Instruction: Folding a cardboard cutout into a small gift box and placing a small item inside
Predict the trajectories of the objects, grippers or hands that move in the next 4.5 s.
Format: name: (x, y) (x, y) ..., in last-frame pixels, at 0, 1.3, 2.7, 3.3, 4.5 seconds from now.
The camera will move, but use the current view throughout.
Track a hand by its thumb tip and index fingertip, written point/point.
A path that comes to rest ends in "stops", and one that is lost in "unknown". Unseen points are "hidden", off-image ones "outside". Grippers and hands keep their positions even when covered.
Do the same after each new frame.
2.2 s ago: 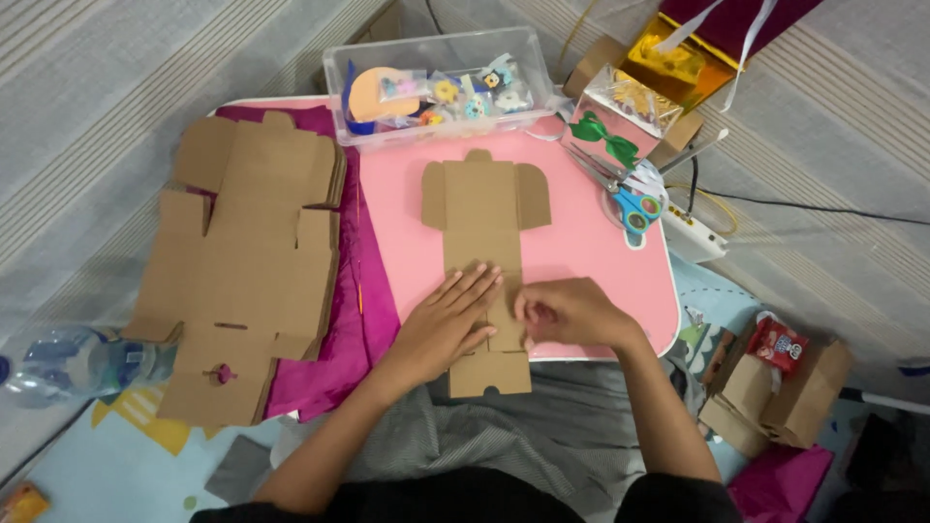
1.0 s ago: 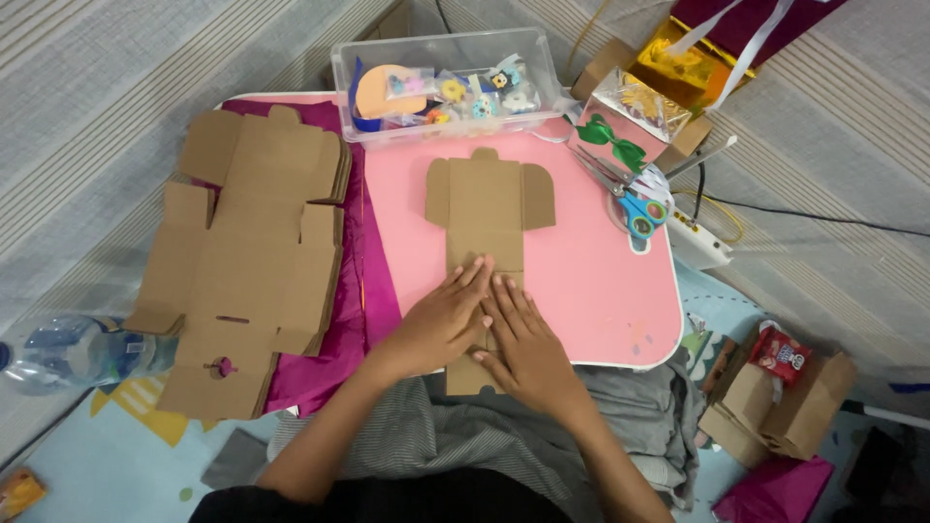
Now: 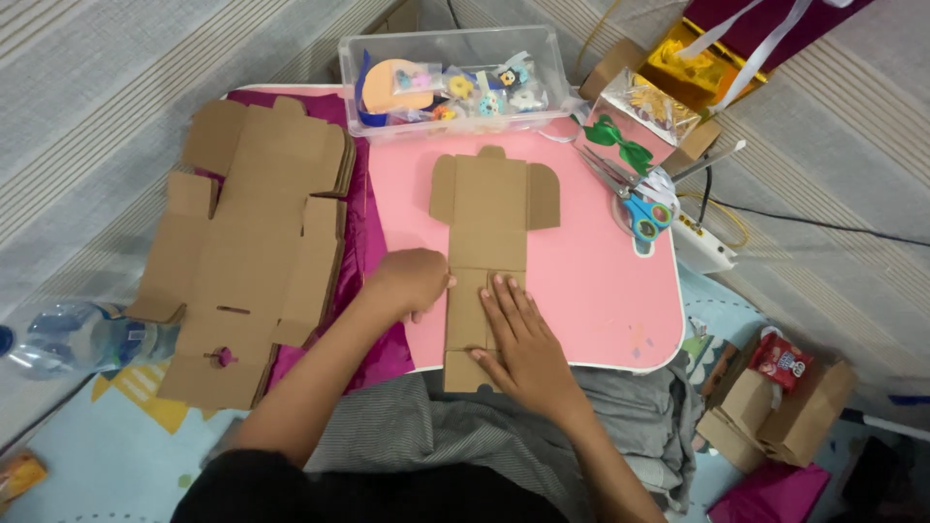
small brown cardboard box cutout: (487, 267) (484, 271) (486, 269) (490, 262) (491, 246)
left hand: (449, 280)/(426, 308) (448, 302)/(429, 309) (445, 332)/(451, 307) (449, 334)/(451, 307) (465, 320)/(492, 296)
right hand: (468, 350)/(480, 287) (465, 354)/(478, 291) (469, 352)/(482, 288) (473, 393)/(483, 287) (487, 334)/(487, 312)

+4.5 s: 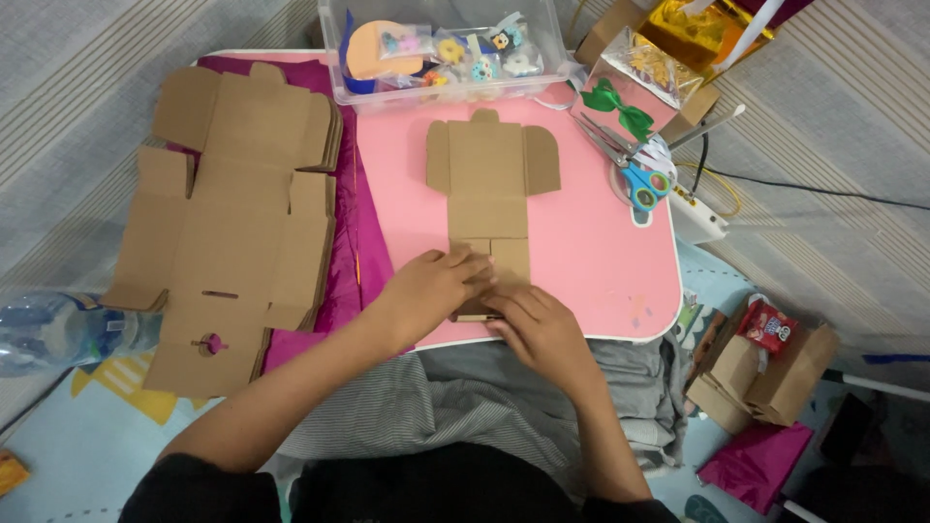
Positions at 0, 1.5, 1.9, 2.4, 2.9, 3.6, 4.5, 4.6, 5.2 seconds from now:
small brown cardboard box cutout: (488, 232) (491, 234) (485, 246) (477, 251) (478, 258) (476, 263) (461, 267) (462, 268) (462, 277)
left hand: (462, 309)/(489, 283) (473, 282)/(486, 274) (448, 203)/(399, 155) (459, 193)/(471, 164) (463, 194)/(476, 166) (460, 194)/(477, 158) (431, 185)/(421, 151) (437, 185)/(420, 151) (475, 195)/(472, 175)
right hand: (489, 323)/(488, 301) (484, 334)/(495, 265) (481, 348)/(488, 278) (475, 360)/(479, 288) (557, 261)/(557, 230) (498, 210)/(508, 187) (471, 206)/(494, 176) (479, 202)/(511, 164) (483, 209)/(498, 175)

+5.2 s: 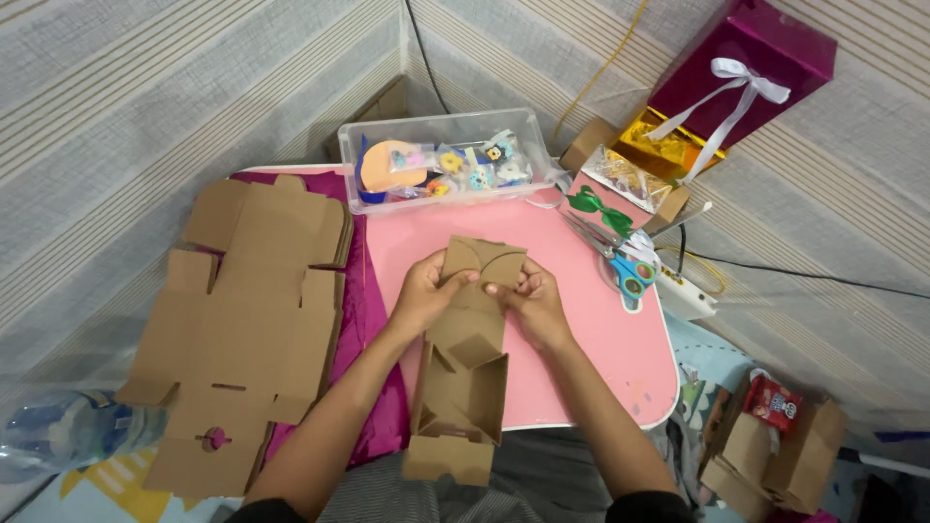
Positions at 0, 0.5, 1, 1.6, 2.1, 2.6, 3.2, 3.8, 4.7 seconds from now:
small brown cardboard box cutout: (466, 356) (469, 352) (465, 351) (465, 355) (464, 359) (459, 361) (485, 364) (488, 366) (486, 350)
left hand: (477, 279)/(473, 260) (476, 278)/(462, 255) (473, 274)/(459, 249) (475, 279)/(465, 255) (479, 285)/(470, 266) (480, 291)/(472, 268) (482, 292)/(477, 257) (452, 258)/(463, 259) (482, 287)/(477, 288)
right hand: (484, 291)/(497, 260) (487, 292)/(490, 253) (493, 289)/(484, 260) (511, 270)/(492, 266) (515, 266)/(497, 258) (518, 265)/(497, 265) (485, 277)/(501, 265) (484, 280)/(501, 268) (506, 262)/(521, 253)

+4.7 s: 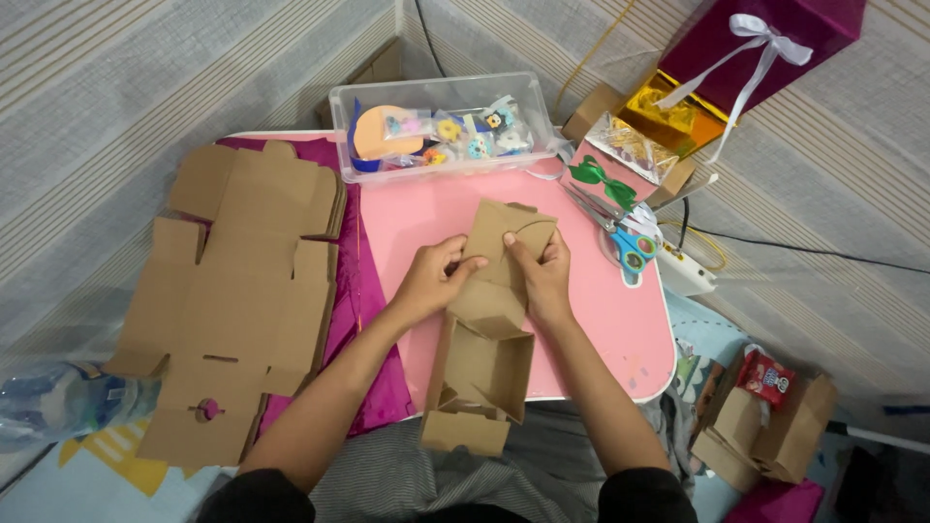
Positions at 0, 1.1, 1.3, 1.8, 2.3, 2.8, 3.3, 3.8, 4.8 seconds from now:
small brown cardboard box cutout: (487, 328) (467, 337) (469, 337) (469, 339) (466, 334) (473, 335) stops
left hand: (484, 265)/(479, 265) (488, 299)/(481, 248) (488, 300)/(481, 246) (488, 297)/(476, 244) (483, 288)/(478, 248) (471, 281)/(473, 261) (473, 288)/(482, 274) (474, 287)/(488, 272) (473, 283)/(482, 266)
right hand: (509, 239)/(524, 229) (550, 220)/(514, 225) (520, 236)/(516, 237) (517, 239)/(515, 238) (512, 245)/(504, 240) (487, 276)/(479, 266) (500, 286)/(488, 264) (557, 313)/(590, 259) (446, 399)/(440, 310)

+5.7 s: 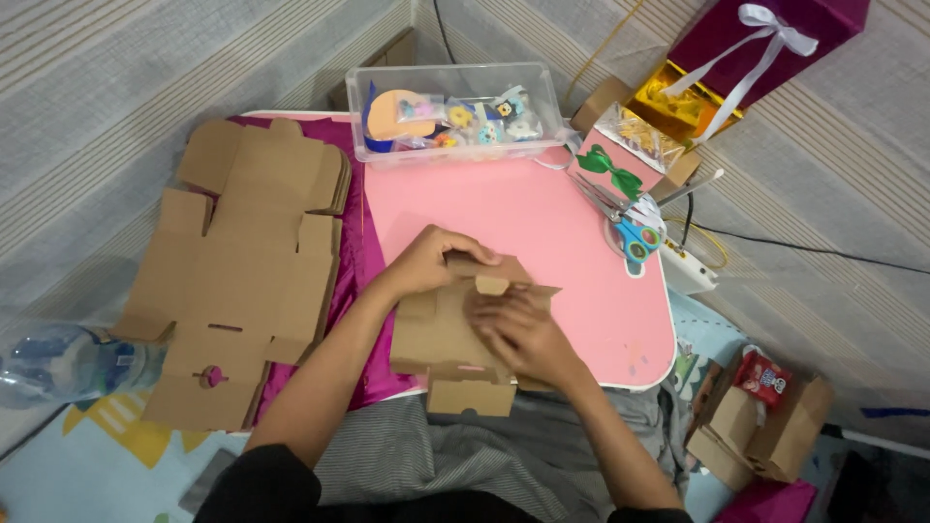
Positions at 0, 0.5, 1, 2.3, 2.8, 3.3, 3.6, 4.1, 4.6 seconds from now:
left hand: (484, 277)/(492, 263) (461, 293)/(489, 285) (508, 330)/(492, 286) (528, 344)/(498, 276) stops
right hand: (482, 332)/(485, 330) (519, 296)/(517, 289) (510, 277)/(505, 274) (494, 245)/(490, 240) (470, 247)/(465, 241) (456, 241)/(455, 239) (454, 238)/(447, 231) (494, 238)/(493, 236) (509, 246)/(509, 240)

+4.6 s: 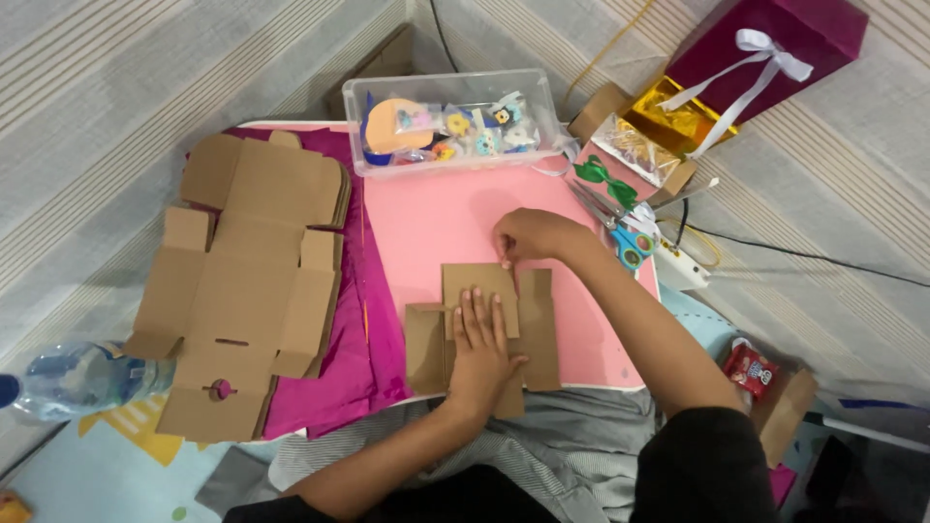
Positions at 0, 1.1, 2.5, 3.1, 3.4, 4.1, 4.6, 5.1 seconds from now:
small brown cardboard box cutout: (481, 330) (476, 330) (471, 342) stops
left hand: (525, 361)/(496, 299) (485, 282)/(488, 273) (516, 370)/(513, 363) (509, 423)/(512, 379) (483, 380)/(483, 364) (416, 344)/(427, 336) (447, 353)/(440, 323) (478, 368)/(463, 323)
right hand: (509, 268)/(509, 262) (536, 314)/(527, 302) (517, 306)/(517, 298) (517, 306)/(514, 300) (517, 310)/(512, 297) (518, 316)/(515, 303) (510, 337)/(496, 318) (497, 300)/(493, 294)

